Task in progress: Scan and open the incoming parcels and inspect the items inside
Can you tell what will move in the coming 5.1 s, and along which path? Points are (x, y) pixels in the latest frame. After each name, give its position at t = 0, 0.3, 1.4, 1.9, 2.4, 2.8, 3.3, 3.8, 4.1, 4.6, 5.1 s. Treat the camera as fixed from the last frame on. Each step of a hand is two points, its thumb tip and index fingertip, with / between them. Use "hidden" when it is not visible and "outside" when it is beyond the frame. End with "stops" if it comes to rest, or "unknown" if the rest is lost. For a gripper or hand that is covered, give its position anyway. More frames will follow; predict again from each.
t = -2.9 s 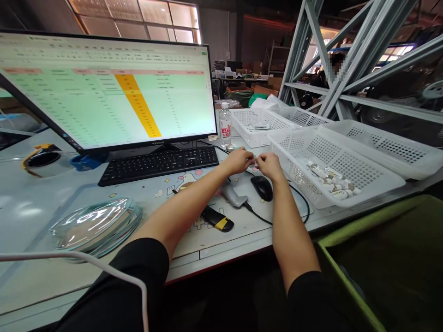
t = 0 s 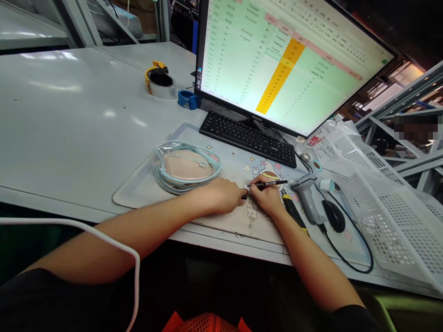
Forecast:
black pen: (269, 184) (269, 184) (269, 185) (277, 183) (321, 203) (312, 209) (286, 182) (269, 208) stops
small white label sticker: (247, 189) (247, 189) (247, 189) (248, 189) (259, 195) (259, 195) (259, 195) (253, 201) (253, 201) (253, 202) (241, 224)
left hand: (244, 202)/(245, 195) (244, 202)/(245, 195) (244, 202)/(246, 194) (244, 202)/(246, 193) (254, 196)/(251, 195) (256, 199)/(253, 190) (249, 179)/(246, 167) (186, 179)/(188, 160) (184, 169)/(186, 159) stops
right hand: (253, 185)/(253, 187) (253, 187)/(252, 189) (255, 186)/(255, 189) (258, 183)/(258, 185) (295, 173)/(269, 190) (268, 179)/(246, 172) (264, 175)/(268, 176) (252, 188)/(249, 188) (253, 189)/(249, 185) (252, 190)/(250, 190) (234, 185)/(239, 180)

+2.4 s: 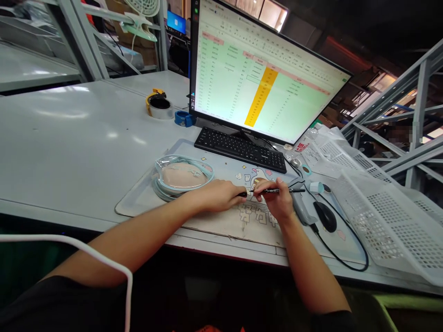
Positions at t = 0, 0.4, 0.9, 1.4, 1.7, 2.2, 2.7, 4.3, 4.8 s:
clear round case with pale blue rim and beige pads: (183, 176) (183, 176) (183, 176) (187, 183) (186, 183) (186, 183) (186, 185) (191, 184) (192, 182)
black pen: (271, 190) (274, 198) (268, 185) (252, 208) stops
small white label sticker: (249, 195) (249, 195) (249, 195) (242, 203) (242, 204) (241, 204) (225, 218) hidden hidden
left hand: (244, 200)/(242, 200) (247, 203)/(245, 195) (234, 183)/(234, 173) (182, 188)/(183, 171) (179, 179)/(181, 170) (181, 180)/(183, 171) (181, 179)/(182, 169) (190, 196)/(188, 180) (188, 191)/(186, 175)
right hand: (277, 176)/(256, 193) (254, 183)/(236, 179) (255, 181)/(260, 182) (245, 194)/(242, 194) (246, 195)/(242, 192) (244, 196)/(243, 196) (225, 191)/(230, 186) unknown

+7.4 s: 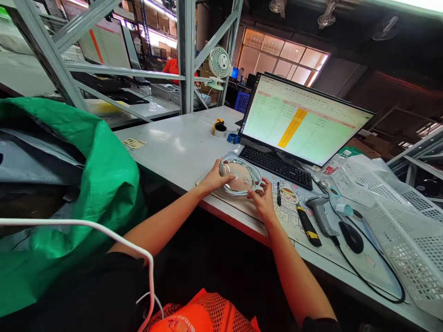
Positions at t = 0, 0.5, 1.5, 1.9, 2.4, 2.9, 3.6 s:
clear round case with pale blue rim and beige pads: (240, 178) (250, 222) (246, 268) (249, 261) (257, 228) (259, 179) (252, 180)
small white label sticker: hidden hidden (239, 249) (241, 243) (248, 218) (251, 180) (248, 180)
left hand: (235, 176)/(228, 164) (241, 217)/(242, 189) (248, 250)/(264, 229) (249, 243)/(263, 224) (254, 209)/(253, 194) (252, 177)/(239, 170) (246, 177)/(237, 176)
right hand: (247, 190)/(260, 180) (267, 201)/(256, 192) (279, 246)/(286, 255) (280, 241)/(276, 240) (291, 224)/(289, 230) (288, 198)/(289, 186) (266, 202)/(264, 203)

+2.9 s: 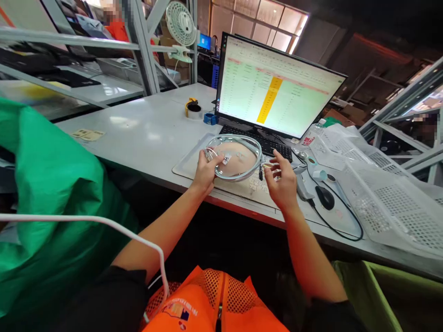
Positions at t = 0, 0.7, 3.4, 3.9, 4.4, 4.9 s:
right hand: (263, 171)/(264, 159) (246, 179)/(244, 181) unknown

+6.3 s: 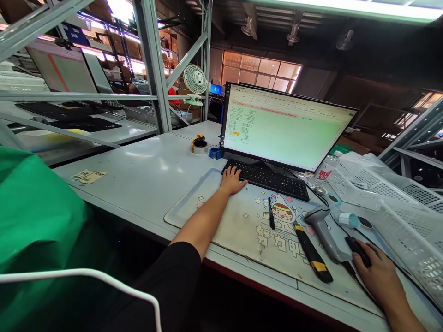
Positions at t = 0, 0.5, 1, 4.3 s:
gray barcode scanner: (325, 233) (325, 233) (325, 233) (325, 223)
black computer mouse: (359, 252) (359, 252) (361, 253) (374, 261)
left hand: (246, 181)/(240, 170) (247, 181)/(241, 170) (247, 182)/(243, 171) (228, 244)/(222, 232)
right hand: (355, 252)/(356, 240) (354, 252)/(355, 240) (357, 253)/(357, 241) (319, 230)/(325, 221)

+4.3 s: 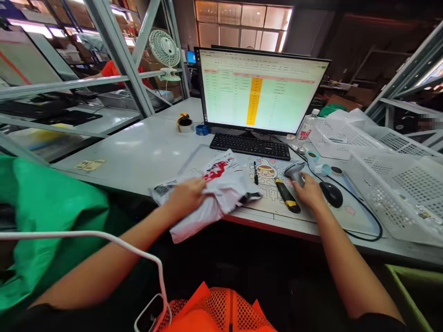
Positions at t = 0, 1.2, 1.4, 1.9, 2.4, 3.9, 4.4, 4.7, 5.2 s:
gray barcode scanner: (296, 173) (291, 182) (269, 190) (249, 195) (292, 172) (286, 192) stops
gray SF plastic mailer parcel: (211, 192) (200, 155) (208, 161) (207, 163) (200, 179) (191, 174) (191, 199) (195, 197) (205, 196)
black and yellow utility knife: (287, 195) (287, 195) (287, 195) (287, 195) (287, 195) (283, 185) (193, 185) (275, 170) (287, 199)
left hand: (215, 197)/(210, 191) (159, 144)/(169, 150) (164, 147)/(175, 152) (164, 151)/(175, 153) (167, 164)/(169, 173) (176, 198)/(183, 194) (189, 230)/(201, 232) (186, 237)/(199, 232) (209, 176)/(203, 168)
right hand: (293, 180)/(299, 173) (308, 204)/(305, 197) (295, 205)/(297, 202) (281, 203)/(283, 200) (295, 179)/(299, 171) (285, 190)/(286, 181) (201, 186)/(196, 189) (274, 172)/(272, 170) (240, 182)/(239, 175)

